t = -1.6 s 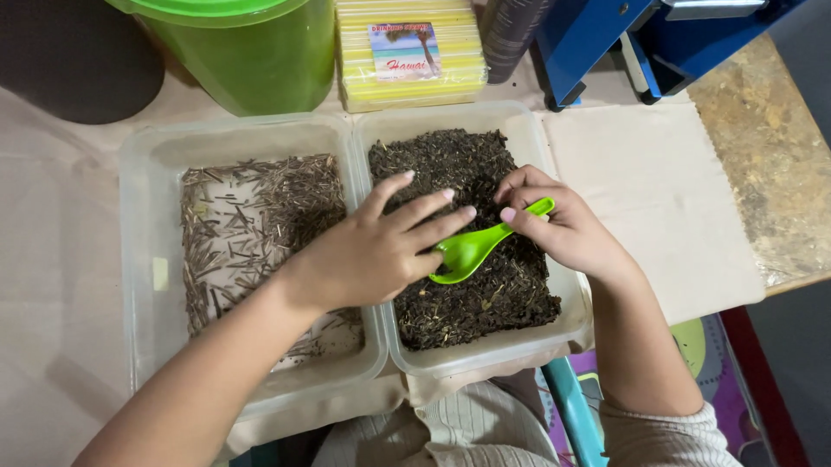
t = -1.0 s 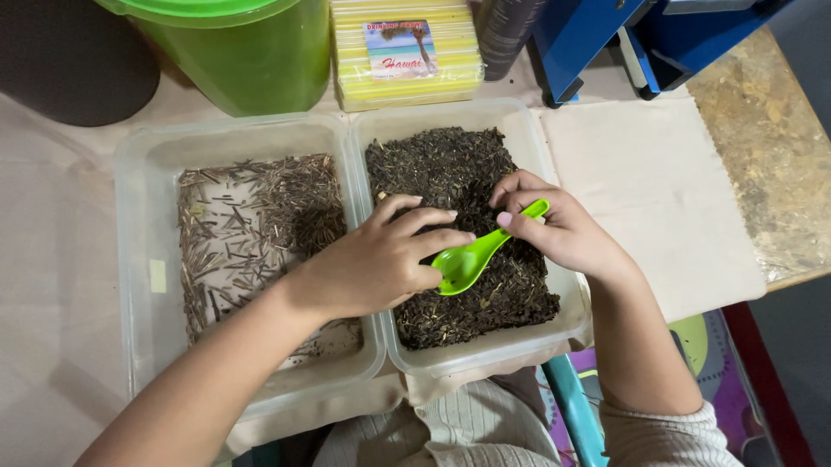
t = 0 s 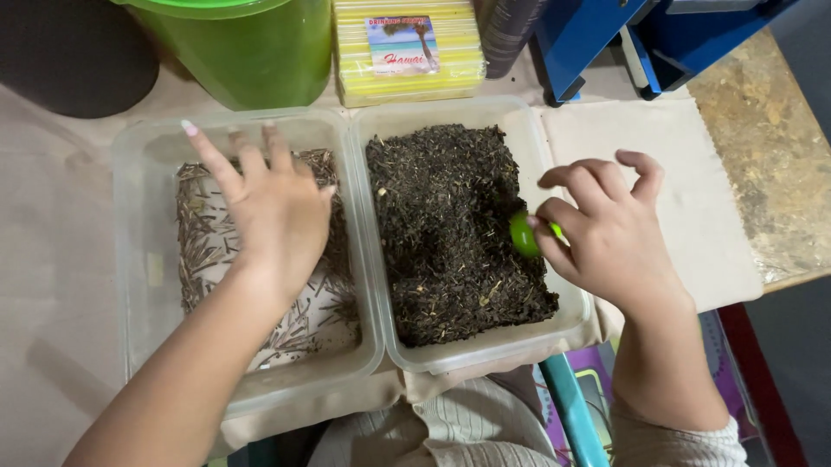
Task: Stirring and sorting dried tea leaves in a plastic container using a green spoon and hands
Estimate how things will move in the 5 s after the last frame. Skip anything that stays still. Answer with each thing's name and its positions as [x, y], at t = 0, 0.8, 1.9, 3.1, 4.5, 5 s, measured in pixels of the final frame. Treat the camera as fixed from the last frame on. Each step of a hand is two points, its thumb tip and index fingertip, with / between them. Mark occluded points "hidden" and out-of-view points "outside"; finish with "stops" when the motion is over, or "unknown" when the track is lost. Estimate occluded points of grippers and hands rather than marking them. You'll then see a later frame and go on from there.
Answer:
green plastic spoon: [531, 233] [484, 199] [436, 262] [434, 261] [461, 225] [461, 227]
left hand: [344, 189]/[293, 145] [384, 205]/[364, 151] [384, 208]/[359, 163] [379, 207]/[371, 184] [410, 260]/[421, 254] [404, 259]/[419, 253]
right hand: [530, 218]/[544, 216] [475, 189]/[507, 190] [433, 266]/[462, 256] [438, 226]/[455, 235] [480, 177]/[489, 202] [482, 176]/[490, 203]

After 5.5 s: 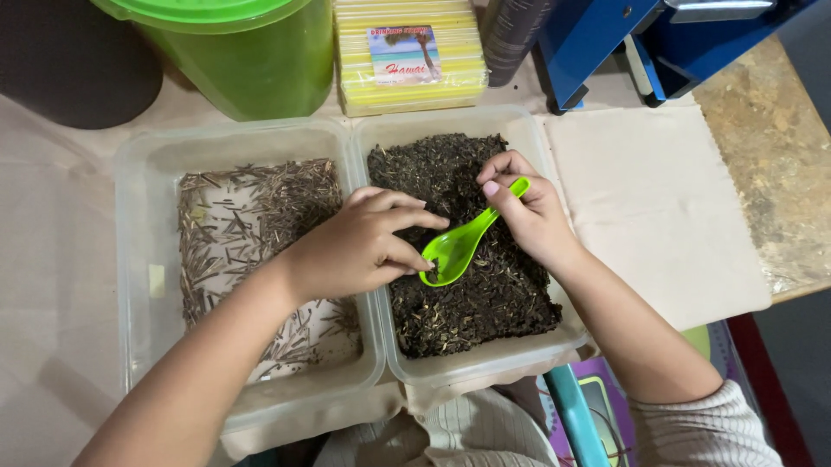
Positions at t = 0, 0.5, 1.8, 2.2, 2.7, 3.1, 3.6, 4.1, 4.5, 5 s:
green plastic spoon: [466, 239] [464, 240] [450, 249] [445, 250] [453, 242] [459, 217] [433, 260] [419, 264] [423, 263] [426, 258]
left hand: [413, 272]/[424, 274] [421, 249]/[424, 252] [413, 265]/[399, 265] [405, 269]/[392, 260] [401, 251]/[395, 258] [331, 209]/[314, 184] [406, 225]/[380, 178] [396, 222]/[380, 180] [400, 219]/[378, 172] [399, 226]/[376, 172]
right hand: [485, 185]/[493, 214] [483, 187]/[491, 216] [462, 214]/[475, 231] [458, 217]/[473, 232] [474, 196]/[485, 219] [458, 221]/[484, 216] [437, 251]/[466, 251] [418, 266]/[444, 255] [426, 239]/[453, 245] [427, 222]/[448, 229]

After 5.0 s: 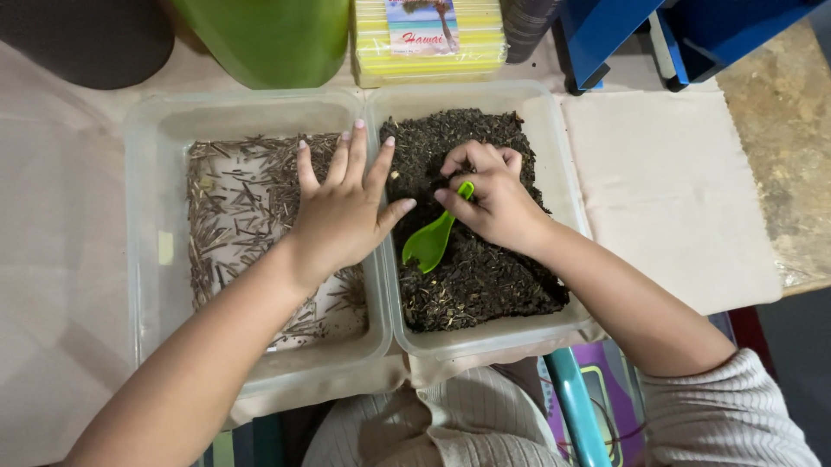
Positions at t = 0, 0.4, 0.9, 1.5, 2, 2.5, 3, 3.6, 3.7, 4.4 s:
green plastic spoon: [435, 235] [436, 228] [458, 199] [483, 169] [553, 238] [488, 232] [460, 279] [419, 288] [430, 300] [459, 294]
left hand: [410, 200]/[387, 145] [411, 205]/[399, 167] [425, 230]/[399, 231] [336, 187]/[328, 151] [406, 210]/[387, 158] [403, 217]/[386, 164] [404, 212]/[386, 165] [403, 210]/[385, 169] [403, 210]/[385, 168] [410, 211]/[392, 157]
right hand: [438, 197]/[459, 206] [446, 181]/[463, 200] [482, 149]/[493, 175] [465, 181]/[494, 167] [519, 186]/[541, 189] [485, 193]/[514, 212] [450, 227]/[474, 244] [434, 313]/[444, 289] [460, 318]/[461, 302] [481, 295]/[470, 294]

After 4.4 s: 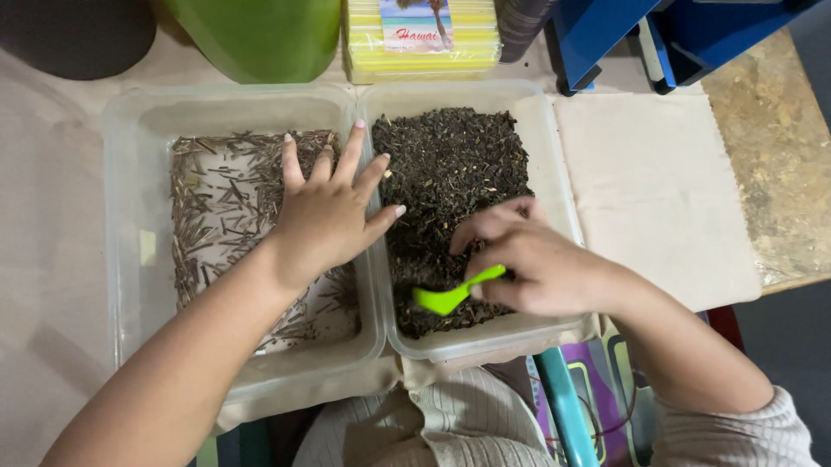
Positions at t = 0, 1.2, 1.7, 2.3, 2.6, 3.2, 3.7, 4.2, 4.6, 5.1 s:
green plastic spoon: [456, 294] [436, 274] [474, 194] [450, 190] [466, 182] [478, 188] [475, 194] stops
left hand: [406, 210]/[387, 155] [407, 209]/[387, 153] [403, 206]/[385, 156] [402, 208]/[379, 164] [401, 207]/[380, 163] [398, 206]/[379, 163] [400, 207]/[380, 166] [394, 215]/[389, 176] [411, 226]/[420, 213] [411, 228]/[429, 217]
right hand: [478, 296]/[467, 295] [452, 280]/[453, 275] [500, 199]/[515, 201] [449, 202]/[479, 191] [473, 194]/[505, 184] [498, 180]/[524, 181] [503, 171]/[520, 187] [501, 163]/[504, 187] [496, 162]/[499, 189] [506, 156]/[501, 184]

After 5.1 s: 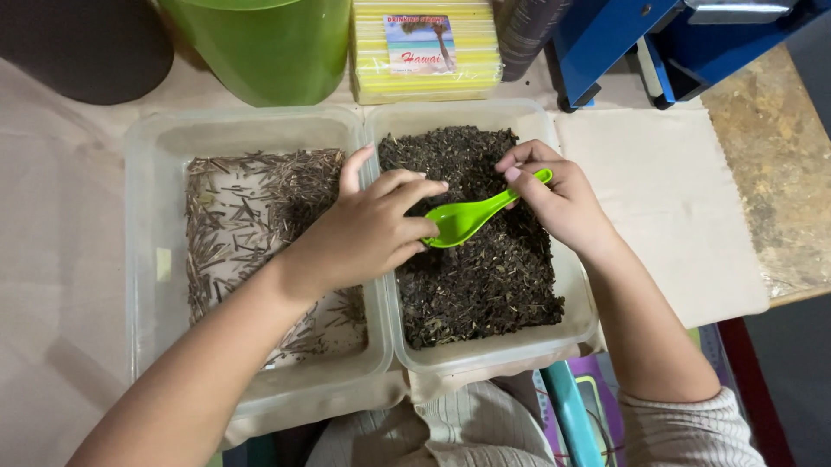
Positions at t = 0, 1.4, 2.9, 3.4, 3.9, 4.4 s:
green plastic spoon: [476, 214] [486, 200] [501, 243] [452, 216] [446, 217] [436, 224]
left hand: [417, 244]/[434, 233] [429, 204]/[417, 206] [403, 203]/[386, 150] [402, 205]/[384, 163] stops
right hand: [509, 173]/[504, 200] [527, 183]/[522, 192] [548, 264]/[511, 269] [482, 221]/[490, 215] [468, 220]/[480, 217] [460, 218]/[466, 218]

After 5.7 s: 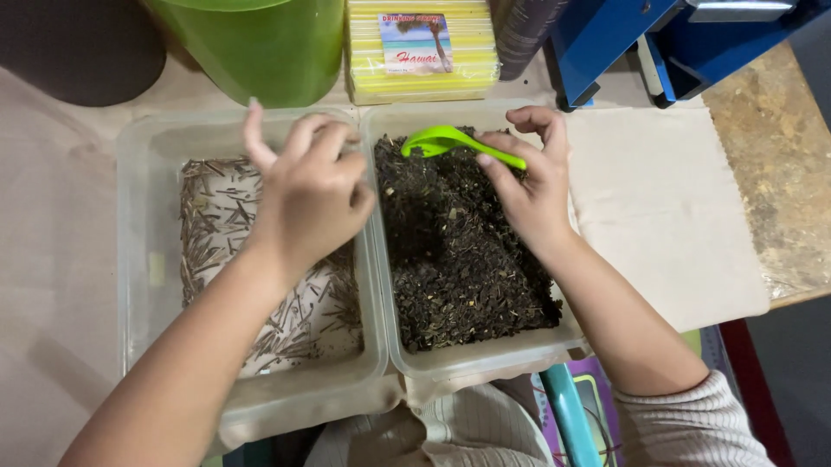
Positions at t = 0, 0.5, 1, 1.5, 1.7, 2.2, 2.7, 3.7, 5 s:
green plastic spoon: [457, 141] [443, 166] [481, 180] [445, 171] [431, 191] [452, 266] [456, 156] [470, 165] [474, 177]
left hand: [366, 176]/[365, 177] [392, 190]/[377, 160] [392, 211]/[391, 179] stops
right hand: [481, 151]/[479, 136] [465, 170]/[468, 159] [497, 157]/[506, 161] [462, 168]/[464, 166] [446, 193]/[444, 189] [442, 257]/[447, 264] [470, 164]/[466, 145] [489, 151]/[487, 147] [486, 155]/[492, 158]

